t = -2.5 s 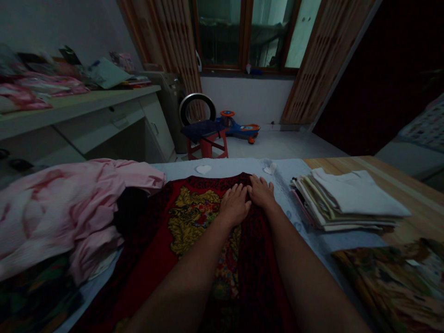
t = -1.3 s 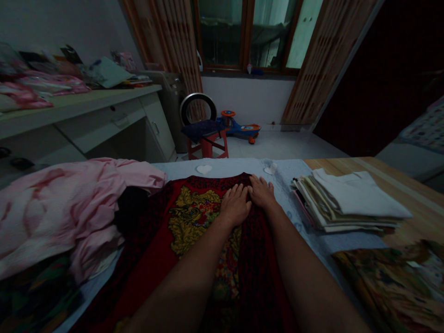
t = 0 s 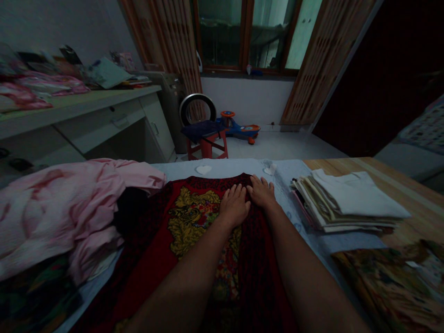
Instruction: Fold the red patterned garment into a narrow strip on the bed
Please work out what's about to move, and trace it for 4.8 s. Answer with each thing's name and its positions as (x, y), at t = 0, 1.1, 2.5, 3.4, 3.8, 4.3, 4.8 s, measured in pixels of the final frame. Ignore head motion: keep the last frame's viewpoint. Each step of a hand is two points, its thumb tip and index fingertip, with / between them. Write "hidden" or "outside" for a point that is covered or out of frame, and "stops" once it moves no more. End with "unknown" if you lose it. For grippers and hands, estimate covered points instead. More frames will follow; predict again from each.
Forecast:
red patterned garment: (199, 246) (199, 245) (200, 246) (200, 257) (199, 261) (198, 264) (198, 269)
left hand: (249, 202)/(245, 188) (244, 198)/(242, 186) (253, 205)/(250, 192) (252, 207)/(252, 193) (252, 207)/(252, 193) (253, 207)/(252, 193) (258, 218)/(260, 205)
right hand: (248, 186)/(250, 177) (248, 188)/(242, 180) (255, 186)/(251, 179) (259, 201)/(252, 192) (264, 215)/(259, 203) (258, 246)/(259, 223) (261, 259)/(260, 231)

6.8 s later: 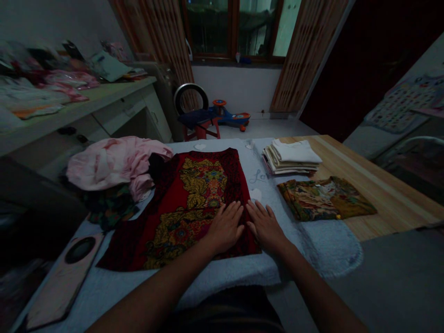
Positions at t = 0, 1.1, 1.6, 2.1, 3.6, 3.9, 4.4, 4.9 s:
red patterned garment: (201, 206) (197, 206) (198, 207) (193, 208) (192, 206) (192, 206) (191, 205) (196, 207)
left hand: (244, 226)/(244, 207) (231, 229)/(233, 210) (231, 244)/(234, 220) (227, 250)/(228, 246) (225, 251)/(224, 251) (225, 252)/(225, 250) (219, 247)/(220, 245) (169, 195)/(164, 186)
right hand: (250, 222)/(245, 206) (239, 228)/(233, 214) (235, 235)/(232, 215) (240, 236)/(234, 219) (224, 197)/(226, 188) (226, 195)/(227, 185) (222, 197)/(226, 185) (222, 198)/(226, 186)

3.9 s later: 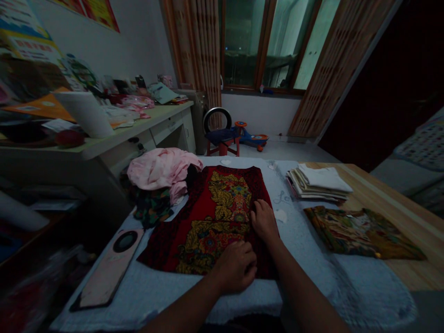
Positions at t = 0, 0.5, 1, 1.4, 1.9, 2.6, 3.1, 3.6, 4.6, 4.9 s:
left hand: (253, 270)/(253, 268) (249, 263)/(249, 261) (200, 203)/(196, 194) (202, 193)/(199, 188) (199, 190)/(200, 182) (201, 188)/(202, 183) (207, 181)/(204, 176) (206, 183)/(211, 180) (204, 186)/(205, 183) (210, 188)/(207, 183)
right hand: (252, 211)/(253, 202) (248, 213)/(251, 202) (248, 214)/(250, 203) (243, 206)/(242, 200) (205, 193)/(206, 185) (207, 185)/(208, 177) (212, 182)/(209, 179) (215, 181)/(210, 177) (214, 180)/(213, 181) (218, 180)/(213, 176)

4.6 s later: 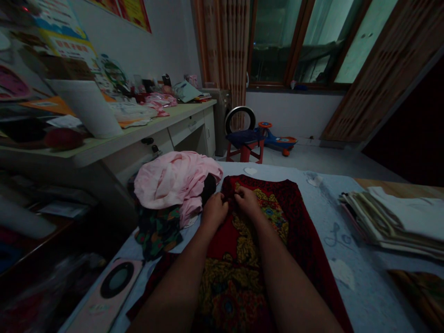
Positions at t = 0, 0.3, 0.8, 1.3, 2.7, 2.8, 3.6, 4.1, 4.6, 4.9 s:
left hand: (224, 203)/(225, 199) (231, 207)/(227, 198) (224, 199)/(229, 198) (225, 195)/(230, 194) (224, 203)/(229, 199) (225, 205)/(231, 196) (219, 190)/(220, 181) (214, 185)/(215, 179) (214, 188)/(222, 185) (217, 189)/(218, 175)
right hand: (236, 196)/(235, 196) (242, 196)/(236, 190) (241, 192)/(237, 191) (239, 196)/(236, 190) (245, 189)/(243, 183) (242, 188)/(241, 183) (239, 196)/(233, 193) (227, 197)/(228, 190) (228, 190)/(229, 181) (229, 188)/(229, 181)

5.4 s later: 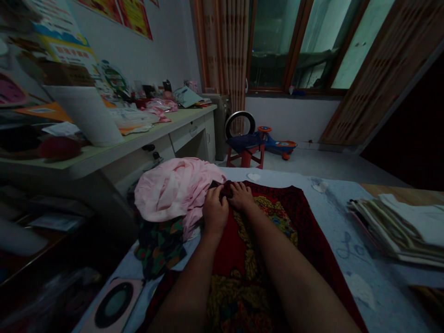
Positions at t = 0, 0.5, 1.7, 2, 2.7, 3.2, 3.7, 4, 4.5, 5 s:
left hand: (222, 198)/(224, 186) (222, 202)/(227, 193) (217, 202)/(226, 198) (218, 202)/(226, 201) (217, 199)/(221, 193) stops
right hand: (227, 195)/(229, 185) (245, 181)/(240, 180) (240, 181)/(239, 182) (240, 184)/(239, 183) (236, 185)/(232, 183) (236, 179)/(235, 180) (235, 187)/(231, 183) (234, 179)/(230, 177) (234, 185)/(233, 180) (229, 193)/(230, 183)

